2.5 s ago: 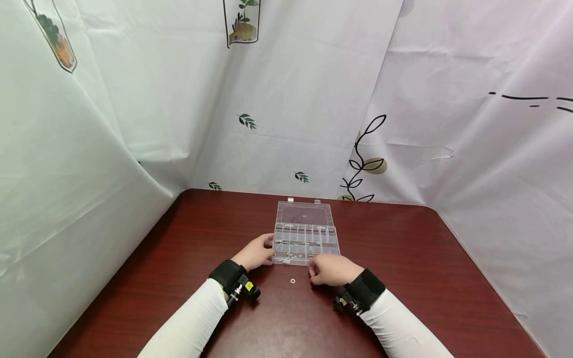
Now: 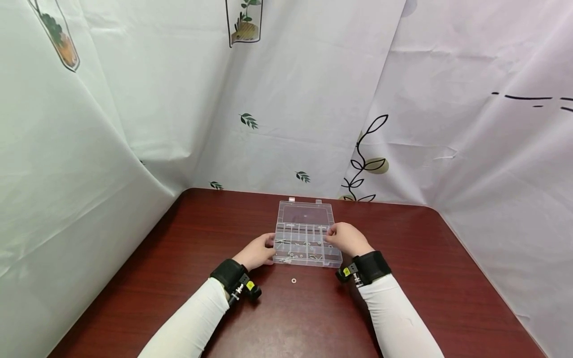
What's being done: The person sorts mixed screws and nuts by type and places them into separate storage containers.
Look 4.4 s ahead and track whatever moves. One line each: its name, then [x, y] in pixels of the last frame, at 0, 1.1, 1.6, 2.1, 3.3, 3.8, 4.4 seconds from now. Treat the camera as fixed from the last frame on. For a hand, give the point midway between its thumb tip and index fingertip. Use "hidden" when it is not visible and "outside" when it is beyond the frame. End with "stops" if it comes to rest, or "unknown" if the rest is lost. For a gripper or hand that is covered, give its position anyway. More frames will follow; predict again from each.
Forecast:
right hand: [330, 243] [296, 284] [298, 285] [299, 286] [300, 283] [309, 249] unknown

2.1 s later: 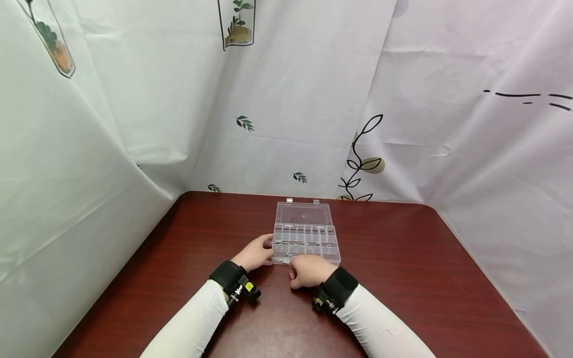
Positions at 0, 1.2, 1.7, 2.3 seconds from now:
right hand: [297, 286] [298, 283] [307, 249] unknown

